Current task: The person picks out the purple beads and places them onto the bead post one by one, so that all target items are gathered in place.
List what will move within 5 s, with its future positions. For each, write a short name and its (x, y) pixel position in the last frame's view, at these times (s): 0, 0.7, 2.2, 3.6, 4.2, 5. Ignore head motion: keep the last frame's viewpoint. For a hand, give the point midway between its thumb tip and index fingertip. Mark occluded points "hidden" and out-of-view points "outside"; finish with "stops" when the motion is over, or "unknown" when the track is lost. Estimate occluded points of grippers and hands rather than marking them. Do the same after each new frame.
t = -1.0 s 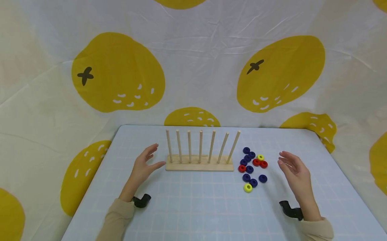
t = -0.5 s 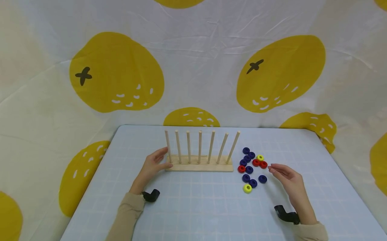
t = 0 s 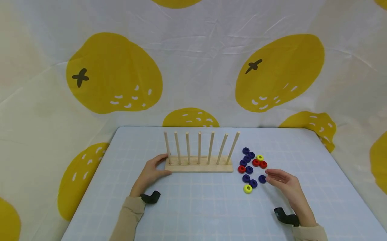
purple bead: (262, 179) (262, 178) (263, 177) (267, 167) (268, 157) (261, 144)
right hand: (267, 175) (264, 178) (264, 178) (268, 167) (270, 157) (264, 144)

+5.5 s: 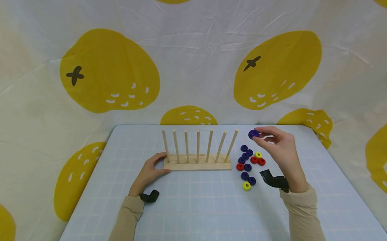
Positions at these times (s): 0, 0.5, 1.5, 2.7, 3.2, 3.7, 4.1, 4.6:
purple bead: (254, 134) (243, 126) (217, 115) (177, 110) (165, 114) (160, 122) (161, 126) (163, 128)
right hand: (255, 134) (244, 126) (217, 115) (175, 111) (163, 115) (157, 123) (158, 127) (160, 129)

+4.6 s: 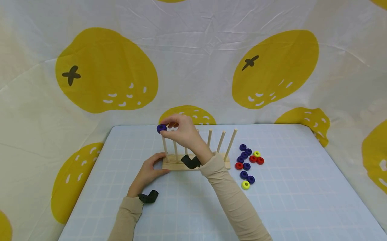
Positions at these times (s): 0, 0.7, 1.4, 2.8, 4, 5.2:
purple bead: (161, 128) (162, 131) (162, 131) (168, 161) stops
right hand: (159, 129) (159, 132) (159, 132) (174, 123) (231, 125) (263, 148)

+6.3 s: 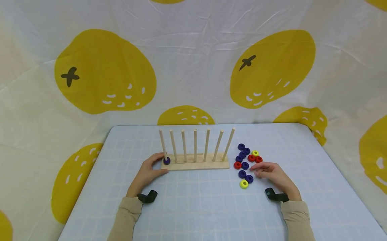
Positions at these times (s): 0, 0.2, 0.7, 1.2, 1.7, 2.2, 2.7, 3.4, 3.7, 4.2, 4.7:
purple bead: (249, 179) (249, 179) (249, 179) (249, 179) (249, 179) (249, 179) (250, 178) (250, 176) (250, 174) (250, 169) (251, 164)
right hand: (255, 172) (254, 175) (251, 180) (250, 181) (250, 181) (250, 181) (250, 181) (251, 178) (251, 176) (251, 171) (252, 166)

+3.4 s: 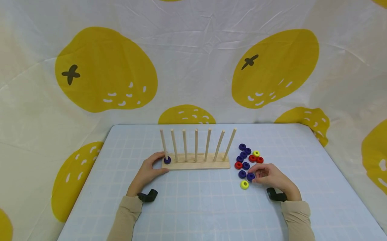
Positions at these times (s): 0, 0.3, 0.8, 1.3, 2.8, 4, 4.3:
purple bead: (251, 177) (251, 175) (251, 170) (253, 165) (255, 156) (242, 134) (237, 128)
right hand: (251, 179) (252, 177) (252, 171) (253, 167) (256, 158) (242, 134) (238, 128)

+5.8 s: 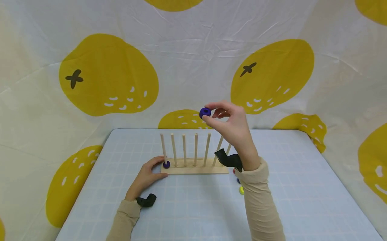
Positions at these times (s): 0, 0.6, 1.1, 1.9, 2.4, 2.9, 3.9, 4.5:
purple bead: (205, 113) (183, 113) (170, 114) (158, 124) (161, 127) (161, 131) (161, 134) (161, 135)
right hand: (204, 114) (182, 114) (168, 114) (156, 125) (157, 128) (159, 132) (158, 136) (158, 136)

